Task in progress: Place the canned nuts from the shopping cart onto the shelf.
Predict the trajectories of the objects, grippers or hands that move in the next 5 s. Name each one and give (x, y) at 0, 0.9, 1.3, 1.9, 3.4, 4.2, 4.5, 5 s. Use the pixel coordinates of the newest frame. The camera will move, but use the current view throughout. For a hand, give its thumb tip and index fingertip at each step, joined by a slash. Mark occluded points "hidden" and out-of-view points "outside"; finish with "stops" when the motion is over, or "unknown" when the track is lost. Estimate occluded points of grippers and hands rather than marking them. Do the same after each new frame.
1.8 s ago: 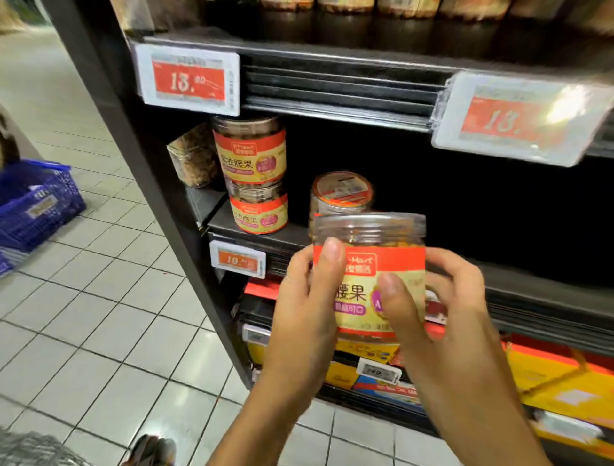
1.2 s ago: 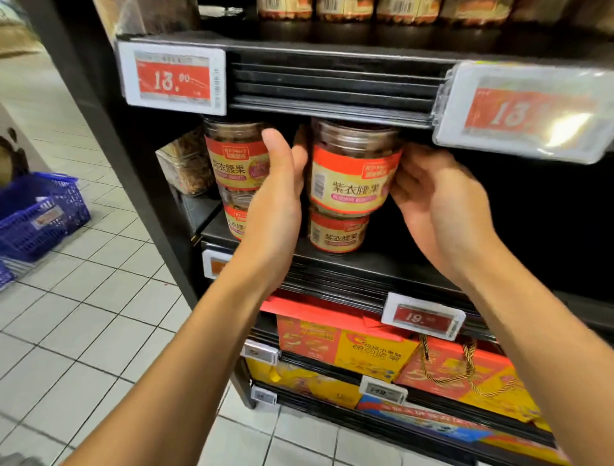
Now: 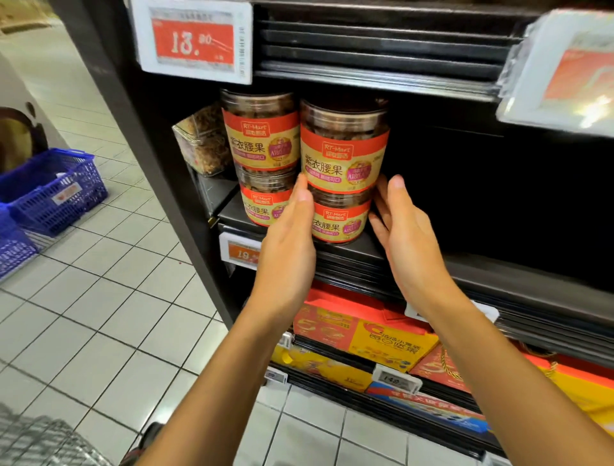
cashew jar with red and yellow label: (340, 216) hidden hidden hidden (322, 213) stops
cashew jar with red and yellow label: hidden outside outside outside (415, 245) (453, 216) (453, 216) (430, 238)
cashew jar with red and yellow label: hidden outside outside outside (583, 292) (511, 262) (477, 196) (445, 162)

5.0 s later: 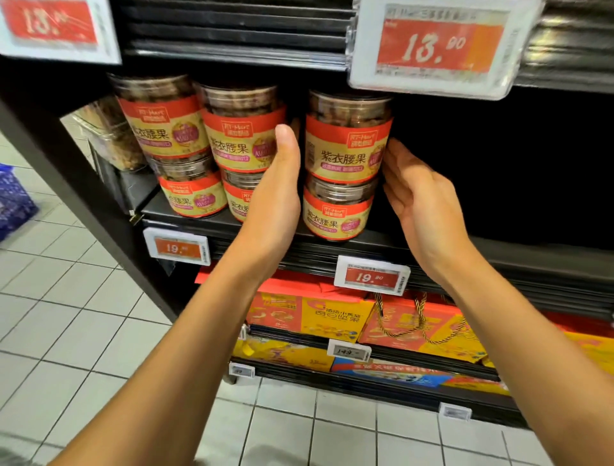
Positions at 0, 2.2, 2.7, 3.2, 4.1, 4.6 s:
cashew jar with red and yellow label: (337, 208) hidden hidden (323, 208) stops
cashew jar with red and yellow label: (347, 137) hidden hidden (327, 144) stops
cashew jar with red and yellow label: hidden hidden hidden hidden (409, 197) (403, 217)
right hand: (389, 157)/(376, 139) outside unknown

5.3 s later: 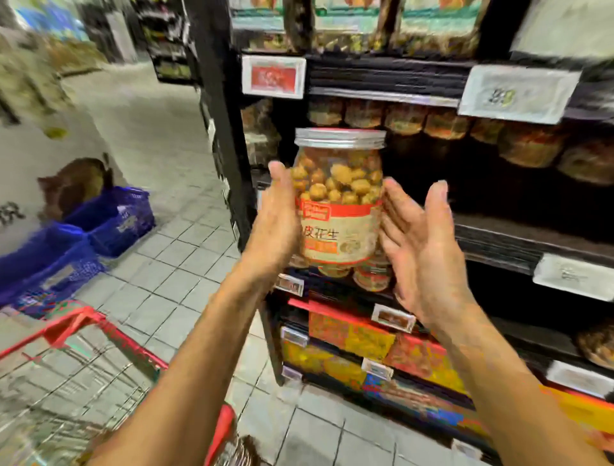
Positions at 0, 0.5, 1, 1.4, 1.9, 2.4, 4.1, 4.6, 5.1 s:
large coated peanut jar with silver lid: (337, 197) (315, 149) (288, 154) stops
left hand: (273, 162)/(324, 182) (261, 106)/(297, 116) (238, 144)/(273, 150) (355, 284)/(366, 276) (400, 312)/(396, 281) (394, 313)/(401, 286) outside outside outside
right hand: (419, 183)/(371, 182) (351, 130)/(334, 132) (338, 140)/(321, 153) (454, 306)/(439, 300) (481, 281)/(455, 274) (459, 279)/(437, 273) outside outside outside

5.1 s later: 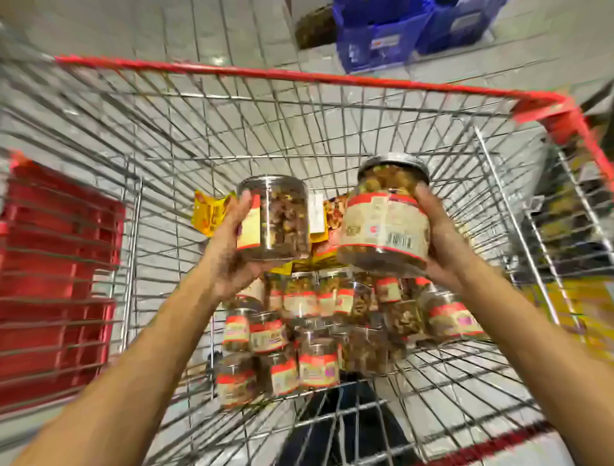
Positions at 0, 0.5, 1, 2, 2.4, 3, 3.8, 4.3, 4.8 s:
cashew jar with red and yellow label: (273, 218) hidden outside outside outside outside hidden hidden hidden
large coated peanut jar with silver lid: (387, 217) hidden hidden outside outside hidden hidden hidden hidden

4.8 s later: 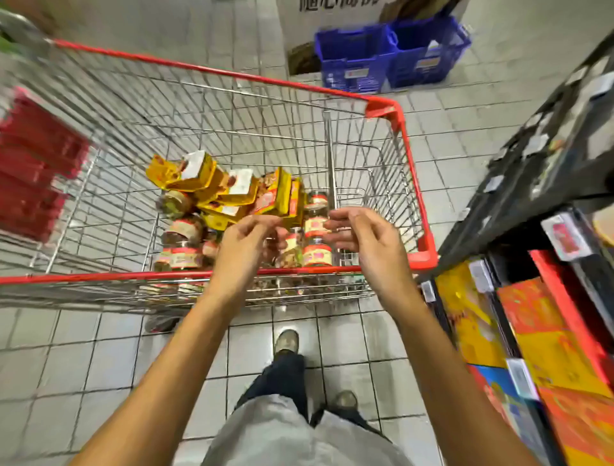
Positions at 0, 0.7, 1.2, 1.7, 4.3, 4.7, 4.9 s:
cashew jar with red and yellow label: hidden (170, 254) (184, 264) (184, 262) outside outside outside
left hand: (273, 224)/(285, 223) (171, 234)/(167, 245) (196, 251)/(170, 260) (170, 253)/(153, 260) outside unknown
right hand: (348, 212)/(329, 218) (211, 233)/(212, 249) (224, 235)/(216, 243) (231, 208)/(213, 232) unknown

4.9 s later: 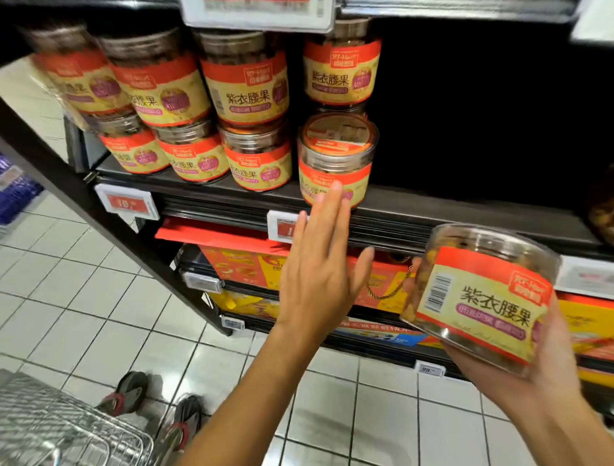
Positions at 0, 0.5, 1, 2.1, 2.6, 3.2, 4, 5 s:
cashew jar with red and yellow label: hidden (435, 234) (336, 161) (337, 93) (337, 93) hidden hidden hidden

